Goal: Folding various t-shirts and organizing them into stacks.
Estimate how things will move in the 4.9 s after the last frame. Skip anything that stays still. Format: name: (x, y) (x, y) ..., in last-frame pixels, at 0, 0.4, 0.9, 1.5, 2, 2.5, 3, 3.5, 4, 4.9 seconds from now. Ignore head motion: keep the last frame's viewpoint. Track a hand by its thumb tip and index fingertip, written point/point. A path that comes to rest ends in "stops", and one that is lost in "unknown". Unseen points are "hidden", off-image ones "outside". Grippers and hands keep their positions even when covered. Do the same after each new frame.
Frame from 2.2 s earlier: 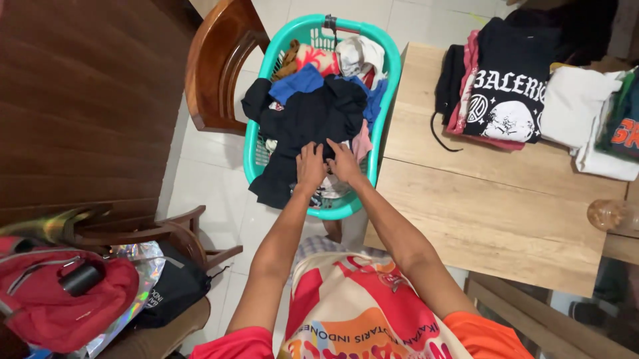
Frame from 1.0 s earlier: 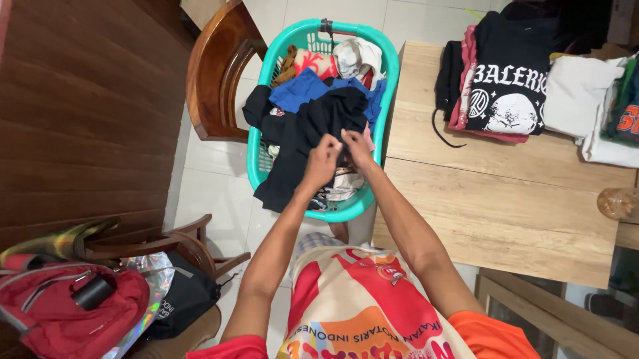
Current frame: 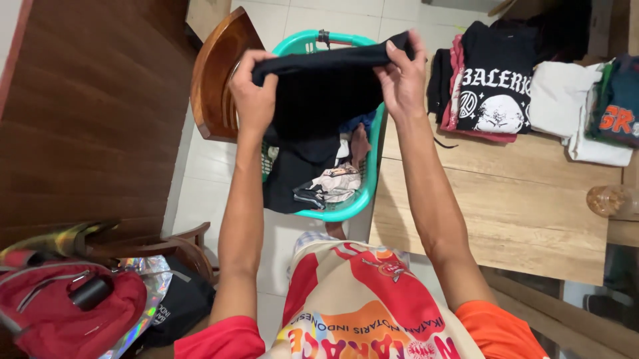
black sleeveless garment: (324, 95) (338, 66) (331, 100) (349, 123) (375, 89) (493, 103) (604, 157) (627, 122) outside (459, 173)
left hand: (271, 74)/(271, 60) (273, 13)/(272, 11) (339, 48)/(338, 45) (357, 79)/(352, 71) outside (417, 9)/(393, 20) (515, 38)/(459, 76) unknown
right hand: (392, 48)/(401, 33) (402, 38)/(437, 1) (343, 89)/(357, 60) (372, 77)/(371, 79) (471, 108)/(467, 83) outside outside unknown

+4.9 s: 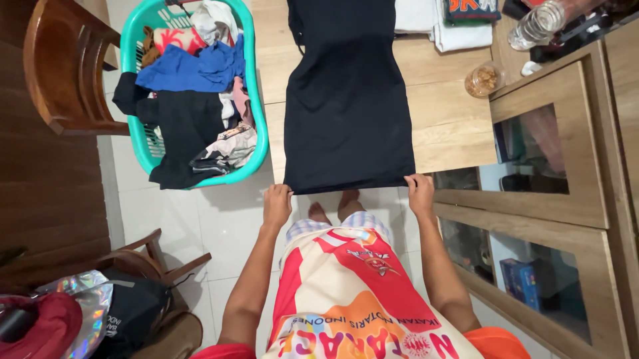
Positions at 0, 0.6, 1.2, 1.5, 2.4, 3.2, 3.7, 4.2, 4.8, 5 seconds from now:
black sleeveless garment: (347, 95) (343, 93) (346, 87) (349, 88) (345, 92) (347, 81) (349, 88) (331, 94) (330, 97) (336, 89)
left hand: (291, 192)/(290, 191) (334, 157)/(331, 134) (335, 155)/(331, 124) (343, 153)/(338, 122) (368, 1)/outside outside outside outside (300, 16)/(304, 5) (298, 61)/(301, 41)
right hand: (407, 175)/(409, 177) (355, 152)/(363, 131) (350, 147)/(357, 121) (356, 146)/(362, 120) (403, 151)/(421, 142) (401, 166)/(406, 164) (399, 165)/(404, 162) (323, 186)/(321, 174) (327, 167)/(332, 160) (332, 134)/(338, 123)

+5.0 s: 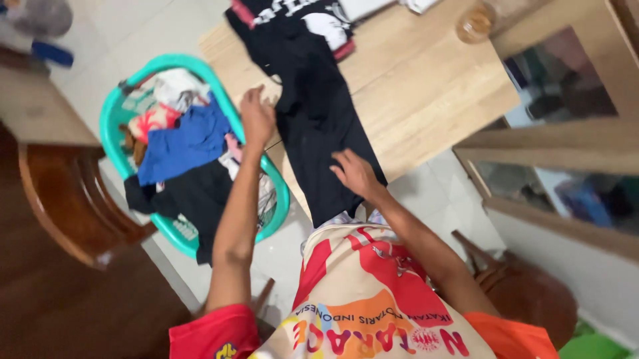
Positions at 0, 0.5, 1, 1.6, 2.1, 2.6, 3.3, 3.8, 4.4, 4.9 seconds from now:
black sleeveless garment: (318, 120) (301, 118) (290, 113) (291, 108) (312, 98) (317, 119) (327, 131) (324, 136) (330, 170) (313, 123)
left hand: (267, 106)/(262, 85) (279, 136)/(259, 115) (296, 189)/(276, 186) (311, 201)/(298, 193) (343, 188)/(338, 181) (348, 218)/(339, 217) (348, 214)/(337, 208) (353, 217)/(351, 214) (348, 231)/(354, 233) (302, 142)/(311, 140)
right hand: (331, 168)/(333, 154) (301, 116)/(295, 89) (259, 89)/(240, 91) (256, 89)/(248, 95) (354, 107)/(340, 99) (365, 185)/(370, 162) (364, 208)/(373, 185) (362, 208)/(375, 193) (370, 228)/(366, 220) (330, 129)/(338, 121)

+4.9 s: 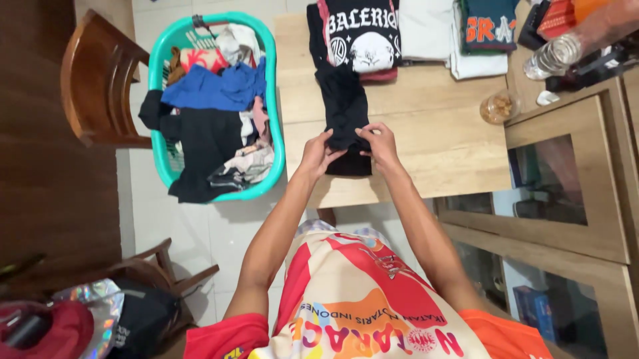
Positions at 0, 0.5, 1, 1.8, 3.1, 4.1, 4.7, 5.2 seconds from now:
black sleeveless garment: (346, 120) (341, 114) (339, 123) (338, 111) (342, 104) (386, 153) (422, 127) (418, 132)
left hand: (330, 131)/(337, 133) (330, 110)/(327, 104) (333, 154)/(322, 153) (329, 124)/(326, 123) (330, 129)/(337, 114) (376, 146)/(372, 139) (409, 120)/(405, 113) (407, 124)/(404, 119)
right hand: (358, 131)/(367, 128) (355, 111)/(371, 98) (350, 151)/(361, 147) (349, 123)/(360, 111) (355, 124)/(352, 113) (395, 147)/(403, 140) (432, 120)/(437, 109) (428, 126)/(433, 115)

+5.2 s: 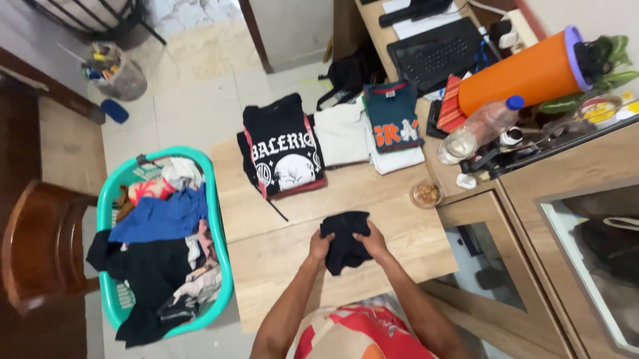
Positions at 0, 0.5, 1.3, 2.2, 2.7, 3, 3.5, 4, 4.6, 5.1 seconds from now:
black sleeveless garment: (345, 240) (352, 209) (340, 116) (336, 122) (329, 134) stops
left hand: (334, 232)/(332, 225) (340, 202)/(337, 197) (336, 139)/(331, 118) (339, 153)/(335, 136) (314, 243)/(309, 224) (287, 273)/(280, 254) (246, 309)/(243, 288) (241, 306)/(237, 294) (185, 280)/(180, 264) (145, 258)/(141, 246)
right hand: (352, 234)/(357, 221) (358, 201)/(365, 190) (344, 134)/(348, 108) (340, 149)/(337, 128) (321, 238)/(323, 213) (293, 260)/(296, 235) (247, 293)/(248, 267) (240, 303)/(231, 281) (186, 271)/(178, 257) (164, 227)/(161, 203)

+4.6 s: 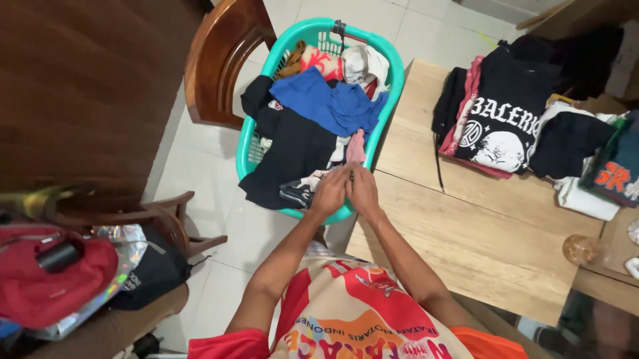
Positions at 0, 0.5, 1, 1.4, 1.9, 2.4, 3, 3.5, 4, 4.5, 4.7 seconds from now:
blue t-shirt: (327, 103) (322, 103) (324, 100) (325, 96) (385, 115) (511, 171) outside (510, 200) (447, 196) (436, 195) (444, 195)
left hand: (344, 187)/(349, 171) (317, 143)/(319, 129) (322, 128)/(323, 114) (331, 121)/(332, 108) (373, 102)/(374, 83) (499, 142)/(495, 124) (569, 198)/(561, 190) (514, 142)/(487, 138) (415, 177)/(408, 168) (397, 195)/(393, 186) (407, 181)/(402, 174)
right hand: (349, 180)/(351, 163) (338, 123)/(351, 99) (335, 121)/(342, 114) (336, 128)/(335, 117) (432, 92)/(430, 83) (612, 176)/(631, 133) outside (612, 251)/outside (499, 220)/(514, 212) (469, 226)/(493, 215) (492, 220)/(506, 222)

